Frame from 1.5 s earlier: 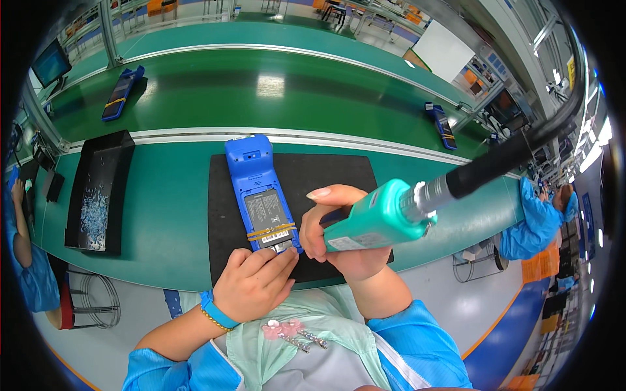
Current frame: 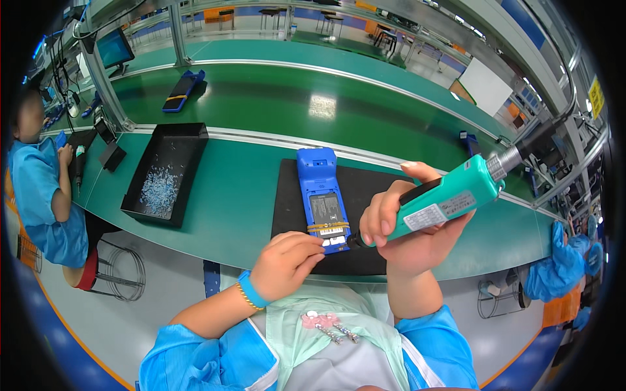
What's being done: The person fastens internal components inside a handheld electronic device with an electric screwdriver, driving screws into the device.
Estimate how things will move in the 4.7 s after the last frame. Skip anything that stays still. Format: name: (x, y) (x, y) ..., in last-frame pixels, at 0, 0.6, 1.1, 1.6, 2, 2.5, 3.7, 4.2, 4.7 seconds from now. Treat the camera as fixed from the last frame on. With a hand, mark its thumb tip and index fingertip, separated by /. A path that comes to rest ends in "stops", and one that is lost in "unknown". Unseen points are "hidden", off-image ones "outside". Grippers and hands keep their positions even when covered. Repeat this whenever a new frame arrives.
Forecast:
teal electric screwdriver: (440, 200) (460, 147) (500, 153) (509, 160) (502, 155) (480, 148) (388, 212) (381, 214) (374, 215)
left hand: (319, 259)/(320, 249) (165, 189)/(162, 183) (256, 229)/(260, 215) (314, 260)/(320, 246) (313, 256)/(316, 243) (315, 258)/(315, 245) (320, 258)/(316, 242) stops
right hand: (487, 210)/(405, 161) (504, 143)/(438, 103) (537, 153)/(481, 99) (546, 157)/(482, 97) (538, 153)/(469, 100) (522, 150)/(444, 112) (434, 223)/(345, 189) (435, 233)/(343, 185) (421, 230)/(338, 187)

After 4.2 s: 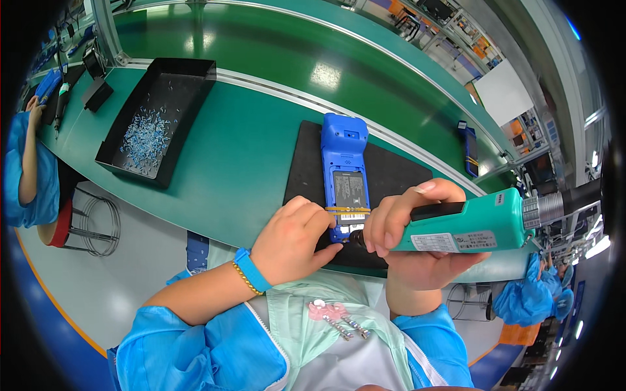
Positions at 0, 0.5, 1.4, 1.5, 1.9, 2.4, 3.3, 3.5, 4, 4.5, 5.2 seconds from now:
teal electric screwdriver: (458, 227) (447, 224) (439, 229) (439, 233) (431, 243) (457, 231) (530, 229) (565, 227) (565, 213) (564, 207) (571, 218)
blue handheld terminal with rubber band: (346, 178) (346, 178) (346, 175) (346, 175) (346, 176) (346, 177) (358, 185) (358, 185) (355, 176) (332, 161) (318, 63)
left hand: (333, 244)/(332, 227) (333, 245)/(333, 226) (332, 243)/(332, 225) (333, 244)/(331, 227) (333, 243)/(330, 227) (333, 242)/(330, 226) (299, 220)/(303, 214) (152, 130)/(157, 116) (357, 248)/(373, 193) (341, 222)/(338, 161) (333, 88)/(297, 48)
right hand: (501, 257)/(421, 181) (489, 251)/(410, 180) (481, 257)/(400, 187) (481, 260)/(399, 193) (393, 250)/(385, 204) (502, 252)/(431, 150) (564, 259)/(543, 151) (582, 258)/(579, 155) (579, 241)/(574, 164) (575, 235)/(567, 167) (578, 236)/(569, 192)

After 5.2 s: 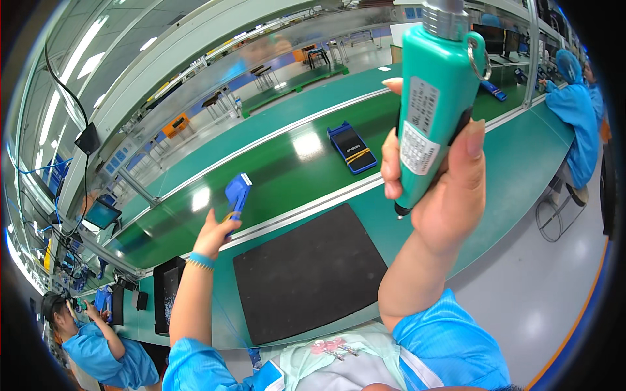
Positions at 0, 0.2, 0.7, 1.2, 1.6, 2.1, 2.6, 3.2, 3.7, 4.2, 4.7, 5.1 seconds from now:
teal electric screwdriver: (430, 117) (449, 128) (453, 121) (373, 120) (406, 115) (297, 175) (260, 244) (285, 247) (283, 248) (273, 268) (281, 263) (282, 253)
blue handheld terminal with rubber band: (236, 200) (242, 187) (230, 193) stops
blue handheld terminal with rubber band: (352, 149) (352, 149) (352, 149) (330, 160) (309, 171) (279, 266) (272, 275) (285, 269) stops
left hand: (237, 223)/(212, 210) (257, 207)/(222, 190) (326, 182)/(303, 156) (362, 180)/(354, 163) (275, 191)/(303, 180) (283, 300)/(292, 270) (302, 318)/(291, 286) (313, 325)/(314, 300) (311, 326)/(314, 301) (311, 327)/(312, 303) (309, 324)/(312, 303) (306, 326)/(308, 305)
right hand: (477, 117)/(394, 91) (500, 132)/(415, 97) (503, 149)/(423, 98) (416, 153)/(373, 109) (440, 141)/(394, 108) (323, 176)/(269, 149) (271, 248)/(245, 222) (300, 258)/(267, 233) (292, 257)/(268, 236) (276, 273)/(257, 249) (287, 274)/(264, 238) (313, 264)/(259, 221)

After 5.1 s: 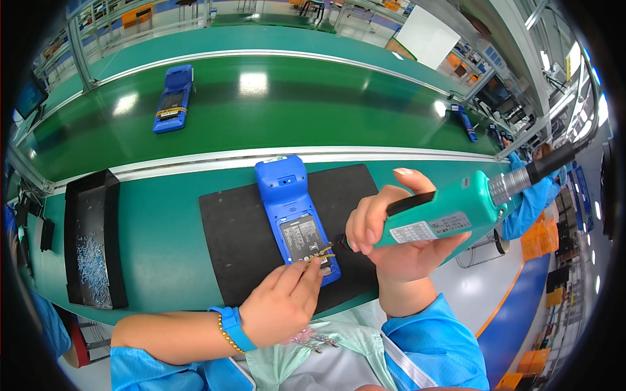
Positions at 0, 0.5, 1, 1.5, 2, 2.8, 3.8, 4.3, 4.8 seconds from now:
teal electric screwdriver: (435, 215) (385, 242) (374, 241) (372, 241) (364, 250) (436, 226) (447, 257) (438, 254) (441, 256)
blue handheld terminal with rubber band: (296, 221) (284, 220) (281, 221) (281, 220) (279, 221) (279, 223) (311, 220) (309, 219) hidden
left hand: (305, 299)/(317, 273) (307, 307)/(316, 278) (312, 305)/(319, 278) (314, 309)/(318, 278) (315, 309)/(319, 276) (308, 306)/(316, 279) (306, 300)/(329, 284) (305, 300)/(328, 284) unknown
right hand: (480, 236)/(398, 159) (426, 257)/(332, 179) (420, 255)/(326, 182) (415, 260)/(324, 179) (403, 268)/(316, 191) (490, 246)/(404, 156) (456, 260)/(384, 222) (449, 263)/(374, 218) (428, 272)/(392, 231)

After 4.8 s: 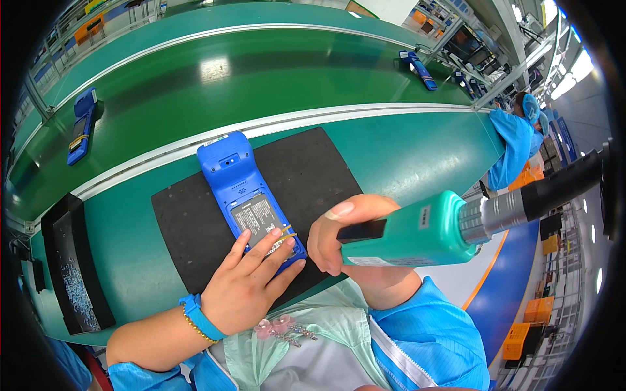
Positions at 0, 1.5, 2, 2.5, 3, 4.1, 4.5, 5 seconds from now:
teal electric screwdriver: (403, 236) (408, 255) (392, 245) (357, 285) (342, 286) (386, 298) (410, 298) (435, 220)
blue handheld terminal with rubber band: hidden (213, 247) (213, 247) (213, 247) (228, 225) (246, 210) (249, 205) (249, 205)
right hand: (388, 257)/(328, 210) (487, 253)/(341, 179) (466, 246)/(331, 182) (431, 284)/(275, 226) (415, 295)/(261, 229) (462, 292)/(312, 245) (486, 279)/(338, 270) (487, 225)/(407, 164)

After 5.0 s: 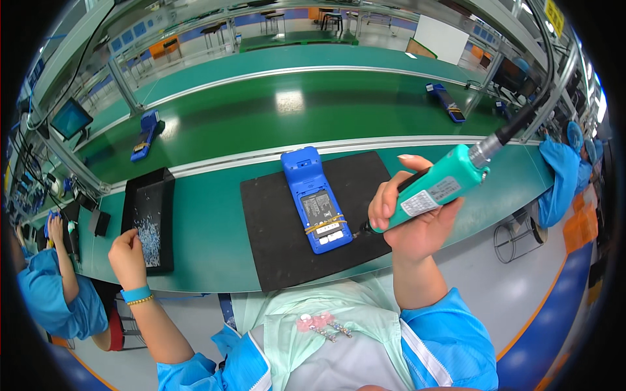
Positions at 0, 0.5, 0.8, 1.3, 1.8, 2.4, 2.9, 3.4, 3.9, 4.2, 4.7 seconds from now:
teal electric screwdriver: (427, 191) (403, 124) (391, 130) (385, 122) (379, 124) (403, 130) (415, 159) (400, 160) (397, 167) (390, 173) (399, 177)
blue handheld terminal with rubber band: (315, 199) (315, 199) (314, 196) (301, 202) (295, 198) (315, 201) (327, 201) stops
black work mat: (318, 220) (318, 220) (318, 220) (318, 220) (318, 220) (333, 223) (330, 209) (325, 212) stops
left hand: (132, 236)/(130, 228) (249, 241)/(231, 199) (347, 247)/(319, 196) (300, 255)/(288, 196) (297, 248)/(265, 194) (325, 250)/(293, 199) (352, 280)/(365, 261) (349, 282)/(357, 260) (352, 288)/(357, 259) stops
right hand: (473, 200)/(405, 153) (439, 125)/(382, 98) (390, 146)/(400, 108) (382, 140)/(397, 107) (375, 141)/(391, 109) (423, 134)/(379, 116) (447, 161)/(367, 137) (433, 168)/(364, 137) (429, 178)/(364, 142) (417, 199)/(354, 155) (428, 194)/(365, 148)

